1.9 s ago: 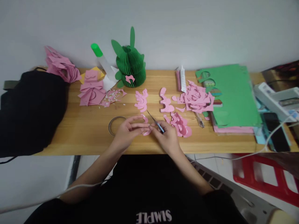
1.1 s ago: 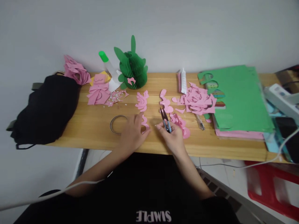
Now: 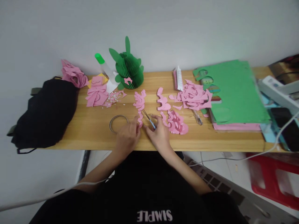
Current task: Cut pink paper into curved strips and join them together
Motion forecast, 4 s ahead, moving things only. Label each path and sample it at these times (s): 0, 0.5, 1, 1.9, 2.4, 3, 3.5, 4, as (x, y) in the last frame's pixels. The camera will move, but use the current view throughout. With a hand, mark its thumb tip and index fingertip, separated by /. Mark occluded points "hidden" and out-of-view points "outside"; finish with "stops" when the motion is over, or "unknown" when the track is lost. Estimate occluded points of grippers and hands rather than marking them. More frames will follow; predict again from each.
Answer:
blue-handled thread snips: (150, 121) (148, 120) (152, 116) (143, 113) (144, 113) (142, 116) (144, 118) (143, 123)
curved pink paper strip: (140, 119) (134, 125) (134, 123) (136, 123) (136, 123) (134, 124) (135, 124) (137, 122)
left hand: (139, 127)/(139, 116) (130, 130)/(125, 119) (129, 131)/(138, 122) (128, 132)/(137, 124) (129, 132)/(136, 125) (129, 133)/(136, 124) (129, 132)/(137, 124) (133, 134)/(140, 131)
right hand: (145, 125)/(151, 117) (144, 127)/(151, 115) (142, 121)/(147, 118) (140, 119)/(140, 122) (139, 119)/(141, 119) (136, 121)/(136, 122) (139, 124)/(142, 126) (140, 126)/(143, 132)

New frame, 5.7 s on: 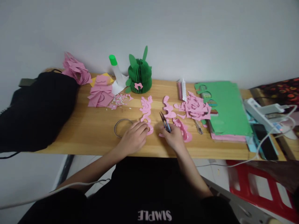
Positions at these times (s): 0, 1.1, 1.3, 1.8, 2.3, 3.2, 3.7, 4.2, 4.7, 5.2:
blue-handled thread snips: (165, 123) (186, 131) (190, 133) (202, 134) (201, 133) (198, 131) (189, 131) (158, 132) (160, 134) (153, 123)
thin tape roll: (124, 128) (124, 128) (124, 128) (124, 128) (124, 128) (124, 128) (124, 128) (124, 128) (131, 129) (140, 131)
curved pink paper strip: (148, 126) (151, 126) (157, 125) (153, 121) (175, 134) hidden hidden hidden hidden hidden
curved pink paper strip: hidden hidden hidden hidden hidden (150, 108) (154, 126) (155, 133) (149, 136) (149, 136)
left hand: (146, 134)/(150, 131) (154, 134)/(153, 122) (158, 137)/(159, 127) (149, 125)/(155, 120) (148, 116)/(149, 113) (146, 114)/(146, 113) (148, 135)/(147, 135) (141, 132)/(143, 129) (136, 124)/(137, 120) (135, 141)/(136, 142)
right hand: (161, 128)/(164, 133) (179, 132)/(177, 138) (184, 134)/(181, 140) (195, 134)/(191, 139) (194, 134)/(191, 142) (190, 132)/(188, 138) (180, 132)/(180, 140) (154, 135)/(157, 142) (156, 135)/(154, 136) (150, 125)/(147, 133)

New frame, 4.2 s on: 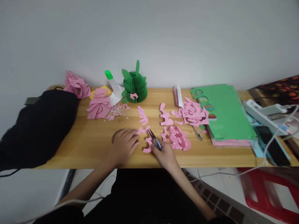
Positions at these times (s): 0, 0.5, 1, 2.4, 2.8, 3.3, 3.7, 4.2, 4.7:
blue-handled thread snips: (155, 140) (157, 143) (148, 133) (162, 115) (160, 119) (153, 129) (152, 129) (153, 128) (155, 127)
thin tape roll: (120, 137) (126, 139) (133, 142) (144, 134) (134, 139) (135, 140) (133, 141) (133, 140) (123, 135)
left hand: (138, 141)/(141, 138) (133, 133)/(134, 129) (131, 152)/(132, 153) (146, 145)/(149, 134) (142, 138)/(140, 124) (144, 141)/(143, 123) (143, 140)/(144, 128) (143, 140)/(143, 126) (127, 140)/(130, 129)
right hand: (151, 144)/(154, 151) (153, 144)/(151, 145) (144, 135)/(143, 143) (154, 117)/(157, 126) (164, 120)/(161, 132) (158, 130)/(168, 143) (156, 130)/(162, 140) (156, 128)/(166, 141) (157, 128)/(160, 133)

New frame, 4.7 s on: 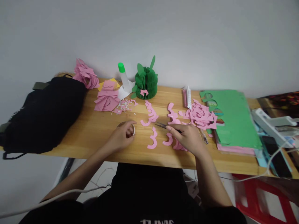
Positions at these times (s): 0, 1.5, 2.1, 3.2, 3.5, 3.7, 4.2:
blue-handled thread snips: (164, 126) (173, 122) (167, 125) (166, 129) (164, 133) (163, 137) (170, 133)
thin tape roll: (130, 130) (121, 131) stops
small white piece of tape: hidden (160, 129) (161, 116) (157, 113) (158, 112) (159, 115) (155, 132)
left hand: (133, 135)/(137, 125) (158, 130)/(157, 132) (160, 117)/(160, 119) (156, 113)/(154, 114) (159, 120)/(155, 114) (157, 128)/(156, 118) (153, 135)/(151, 126)
right hand: (167, 127)/(167, 133) (160, 130)/(163, 133) (171, 129)/(160, 135) (174, 132)/(161, 142) (170, 137)/(162, 147) (168, 139)/(163, 151) (163, 137)/(160, 139)

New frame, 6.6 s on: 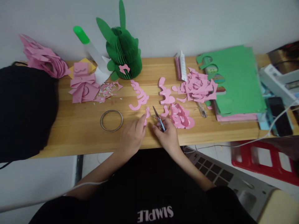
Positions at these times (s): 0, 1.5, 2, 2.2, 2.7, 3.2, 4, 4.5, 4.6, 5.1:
blue-handled thread snips: (159, 119) (158, 109) (152, 108) (150, 111) (151, 109) (157, 110) (150, 112) (151, 111) (153, 111) (150, 113)
curved pink paper strip: (147, 116) (139, 119) (138, 122) (138, 126) (139, 119) stops
left hand: (144, 126)/(147, 116) (139, 122)/(128, 107) (139, 123)/(129, 110) (134, 126)/(126, 113) (135, 130)/(143, 125) (139, 136)/(146, 131) (145, 142)/(146, 134) (145, 141)/(146, 134) stops
right hand: (152, 125)/(156, 120) (146, 115)/(157, 103) (144, 118)/(153, 102) (145, 121)/(152, 104) (145, 119)/(152, 101) (149, 115)/(152, 120) (146, 119)/(148, 122) (147, 118)/(149, 121) (147, 118)/(150, 121) (144, 119)/(147, 123)

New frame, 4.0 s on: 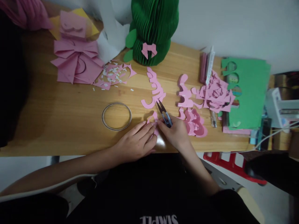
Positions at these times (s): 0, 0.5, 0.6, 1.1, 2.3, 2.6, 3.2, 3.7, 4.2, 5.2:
blue-handled thread snips: (164, 114) (167, 113) (171, 113) (166, 115) (165, 114) (164, 114) (170, 119) (172, 125) (160, 126) (159, 125)
left hand: (156, 148)/(157, 138) (156, 147)/(156, 138) (156, 147)/(156, 137) (156, 147)/(155, 136) (156, 146)/(154, 135) (156, 147)/(154, 135) (157, 148)/(157, 132) (155, 146)/(158, 130) (156, 153)/(153, 138) (158, 151)/(154, 134)
right hand: (159, 121)/(160, 124) (161, 121)/(162, 124) (162, 121)/(163, 124) (158, 122)/(159, 126) (157, 121)/(159, 125) (157, 121)/(160, 126) (161, 126)/(162, 128) (162, 132)/(161, 135) (156, 132)/(156, 136) (156, 131)/(159, 138)

